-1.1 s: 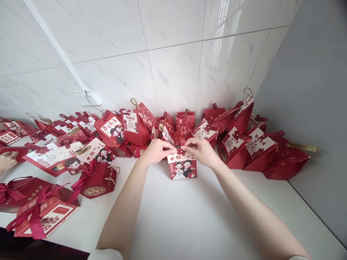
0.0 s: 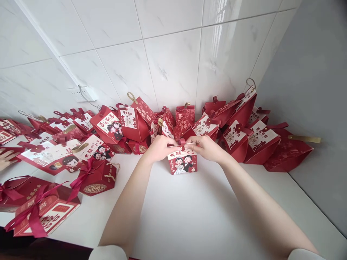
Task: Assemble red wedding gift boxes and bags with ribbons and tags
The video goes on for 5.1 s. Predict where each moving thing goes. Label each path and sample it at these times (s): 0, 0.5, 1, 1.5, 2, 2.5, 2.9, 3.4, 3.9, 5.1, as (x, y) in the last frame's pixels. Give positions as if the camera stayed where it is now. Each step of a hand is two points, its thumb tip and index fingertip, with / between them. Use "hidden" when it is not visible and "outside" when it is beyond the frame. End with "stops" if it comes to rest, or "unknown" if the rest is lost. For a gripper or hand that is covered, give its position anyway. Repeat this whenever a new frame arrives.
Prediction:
left hand: (183, 148)/(178, 152) (182, 149)/(178, 149) (177, 145)/(177, 148) (170, 135)/(173, 133) (180, 150)/(180, 149) (180, 146)/(175, 150) (177, 143)/(172, 149) (177, 143)/(174, 148) (177, 147)/(175, 148) (179, 141)/(179, 143)
right hand: (187, 145)/(189, 150) (186, 145)/(192, 153) (185, 145)/(185, 149) (191, 135)/(187, 147) (190, 145)/(185, 146) (190, 143)/(184, 146) (188, 144)/(179, 144) (187, 145)/(181, 142) (181, 147)/(184, 148) (184, 148)/(179, 145)

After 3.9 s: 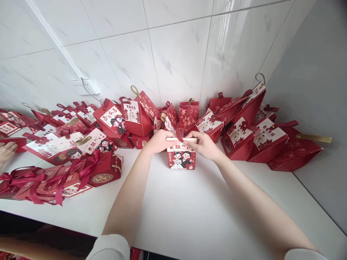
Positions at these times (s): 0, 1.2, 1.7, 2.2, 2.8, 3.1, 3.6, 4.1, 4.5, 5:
red gift box with bride and groom print: (181, 155) (181, 155) (183, 153) (186, 155) (187, 152) (187, 152) (188, 153) (190, 156) (188, 151) (189, 151)
left hand: (181, 143)/(178, 144) (182, 136)/(182, 139) (187, 139)/(186, 136) (188, 141)/(188, 139) (188, 142)/(187, 135) (192, 143)/(190, 138) (193, 142)/(193, 138) (193, 139)/(185, 146) (182, 143)/(183, 137) (179, 153)/(178, 152)
right hand: (185, 143)/(187, 143) (187, 144)/(183, 140) (190, 136)/(190, 136) (188, 135)/(182, 131) (194, 135)/(185, 130) (195, 134)/(186, 130) (196, 135)/(186, 132) (194, 136)/(187, 131) (198, 141)/(198, 138) (198, 150)/(199, 149)

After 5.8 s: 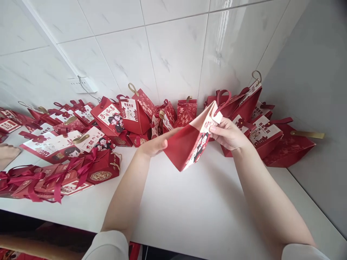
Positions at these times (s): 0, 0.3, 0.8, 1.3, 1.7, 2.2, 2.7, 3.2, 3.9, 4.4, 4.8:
red gift box with bride and groom print: (191, 141) (183, 119) (184, 116) (181, 114) (185, 120) (182, 119) (182, 120) (187, 124) (188, 136) (179, 146) (182, 156)
left hand: (167, 142)/(191, 134) (176, 124)/(179, 114) (187, 130)/(171, 112) unknown
right hand: (209, 128)/(203, 122) (204, 114)/(201, 113) (194, 125)/(204, 133) (194, 128)/(205, 137) (205, 114)/(200, 116) (200, 116)/(192, 119) (197, 120)/(189, 121) (192, 125)/(185, 133) (187, 147)/(183, 155) (188, 164)/(186, 169) (202, 153)/(198, 152)

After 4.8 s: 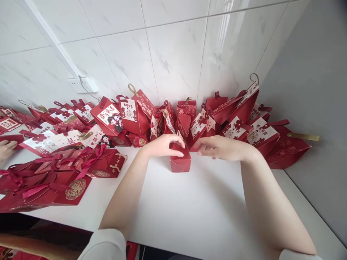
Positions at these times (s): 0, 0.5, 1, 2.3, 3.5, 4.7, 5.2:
red gift box with bride and groom print: (180, 157) (179, 155) (181, 155) (187, 160) (175, 125) (172, 140) (171, 143)
left hand: (184, 153)/(185, 149) (178, 153)/(166, 162) (177, 154)/(170, 164) (179, 144)/(173, 150) (162, 119)/(163, 121) (159, 115)/(161, 118) (156, 112)/(160, 121)
right hand: (199, 154)/(196, 153) (184, 151)/(195, 158) (188, 152)/(195, 157) (181, 135)/(189, 149) (191, 124)/(192, 116) (186, 146)/(186, 136) (185, 150)/(182, 141)

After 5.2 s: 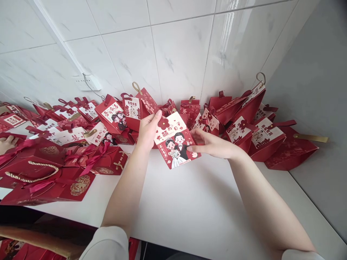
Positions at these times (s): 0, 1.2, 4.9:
red gift box with bride and groom print: (176, 141) (172, 154) outside
right hand: (189, 148)/(186, 139) (188, 144)/(187, 148) (176, 171)/(181, 178)

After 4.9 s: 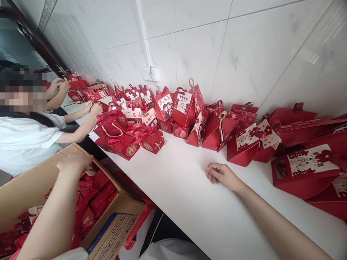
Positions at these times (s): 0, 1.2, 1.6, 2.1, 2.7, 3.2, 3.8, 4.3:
red box with ribbon bow and rope handle: hidden (210, 193) (210, 179) (212, 154) (207, 155) (207, 155) (217, 167) (234, 181)
red box with ribbon bow and gold emblem: hidden (71, 144) (71, 144) (71, 144) (128, 143) (129, 155) (179, 133) (189, 143)
left hand: (99, 148)/(85, 150) (197, 154)/(202, 143) (209, 192)/(216, 155) (207, 177)/(211, 174) (136, 141)/(119, 140) (140, 151)/(114, 151) (182, 141)/(167, 124) (184, 143)/(173, 127)
right hand: (207, 168)/(209, 176) (217, 160)/(218, 167) (233, 190)/(235, 201) (217, 162)/(221, 142) (213, 161)/(215, 145) (218, 158)/(213, 148) (242, 179)/(225, 163) (241, 171)/(235, 155)

